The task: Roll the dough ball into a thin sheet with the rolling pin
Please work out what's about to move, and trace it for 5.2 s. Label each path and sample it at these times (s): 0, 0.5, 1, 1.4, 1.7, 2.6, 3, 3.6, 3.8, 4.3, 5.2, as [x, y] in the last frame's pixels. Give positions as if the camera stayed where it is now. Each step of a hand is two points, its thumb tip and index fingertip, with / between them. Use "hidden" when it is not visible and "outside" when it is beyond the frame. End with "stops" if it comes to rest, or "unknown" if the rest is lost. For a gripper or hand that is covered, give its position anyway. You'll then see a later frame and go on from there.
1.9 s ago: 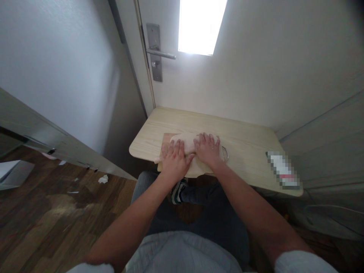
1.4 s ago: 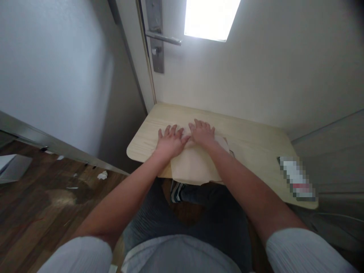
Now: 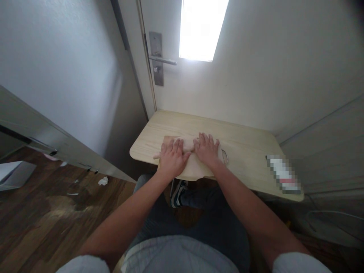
wooden rolling pin: [181, 152] [178, 142] [177, 139] [178, 144] [180, 151] [176, 143] [174, 138] [176, 149] [176, 154] [180, 153] [209, 148]
left hand: [190, 153]/[184, 140] [182, 134]/[179, 131] [179, 127]/[177, 126] [183, 136]/[179, 130] [189, 155]/[182, 141] [181, 136]/[176, 130] [176, 128]/[174, 126] [183, 148]/[179, 137] [186, 165]/[182, 150] [166, 158]/[167, 151] [186, 174]/[186, 158]
right hand: [197, 141]/[200, 134] [185, 130]/[186, 126] [183, 123]/[189, 120] [188, 130]/[192, 126] [194, 144]/[199, 136] [184, 131]/[189, 125] unknown

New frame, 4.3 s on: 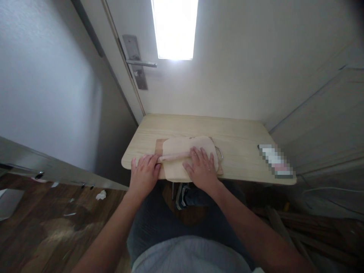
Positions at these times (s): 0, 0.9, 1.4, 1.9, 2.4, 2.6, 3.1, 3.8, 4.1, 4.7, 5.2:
wooden rolling pin: [173, 157] [202, 146] [203, 145] [200, 148] [205, 149] [202, 149] [210, 146] [209, 149] [209, 152] [207, 148] [207, 154]
left hand: [159, 165]/[160, 156] [182, 178]/[179, 161] [171, 176]/[179, 162] [173, 174]/[178, 158] [193, 148]/[192, 140] [188, 140]/[186, 135] [196, 131]/[193, 129] [197, 135]/[195, 133] [196, 138]/[196, 134] [196, 134]/[194, 134] [196, 142]/[195, 139]
right hand: [185, 163]/[190, 150] [214, 155]/[213, 150] [201, 146]/[199, 142] [195, 150]/[196, 142] [212, 147]/[212, 142] [214, 149]/[215, 143] [220, 146]/[217, 145] [223, 149]/[222, 143] [220, 147]/[219, 146] [216, 140]/[216, 136] [217, 150]/[217, 144]

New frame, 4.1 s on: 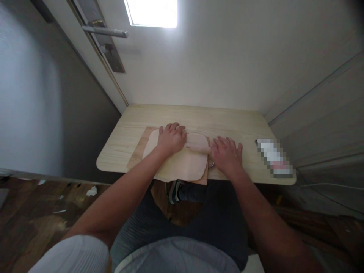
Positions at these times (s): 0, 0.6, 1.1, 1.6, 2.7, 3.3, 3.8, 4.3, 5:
wooden rolling pin: [200, 149] [197, 144] [197, 153] [200, 153] [193, 144] [192, 137] [191, 138] stops
left hand: [185, 133]/[185, 128] [184, 128]/[183, 128] [184, 139]/[184, 134] [188, 142]/[185, 133] [170, 149]/[170, 138] [163, 148]/[157, 135] [173, 151]/[163, 137] stops
right hand: [212, 144]/[211, 142] [207, 135]/[209, 130] [208, 148]/[209, 140] [256, 126]/[214, 127] [190, 145]/[192, 136] [188, 130]/[189, 125] [185, 133]/[189, 127] [180, 139]/[186, 130] [181, 140]/[187, 129]

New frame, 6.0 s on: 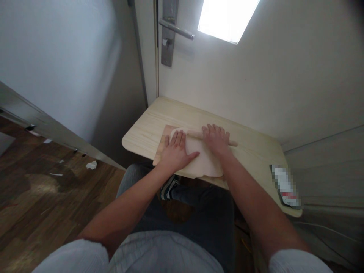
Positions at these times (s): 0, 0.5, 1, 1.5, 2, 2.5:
wooden rolling pin: [212, 139] [214, 152] [212, 139] [214, 155] [211, 143] [211, 147]
left hand: [198, 153]/[185, 133] [200, 155]/[185, 133] [197, 153]/[186, 133] [190, 143]/[183, 133] stops
right hand: [206, 129]/[208, 125] [207, 157]/[213, 145] [207, 128]/[209, 124] [205, 162]/[213, 148] [203, 139]/[210, 133] [201, 147]/[209, 137]

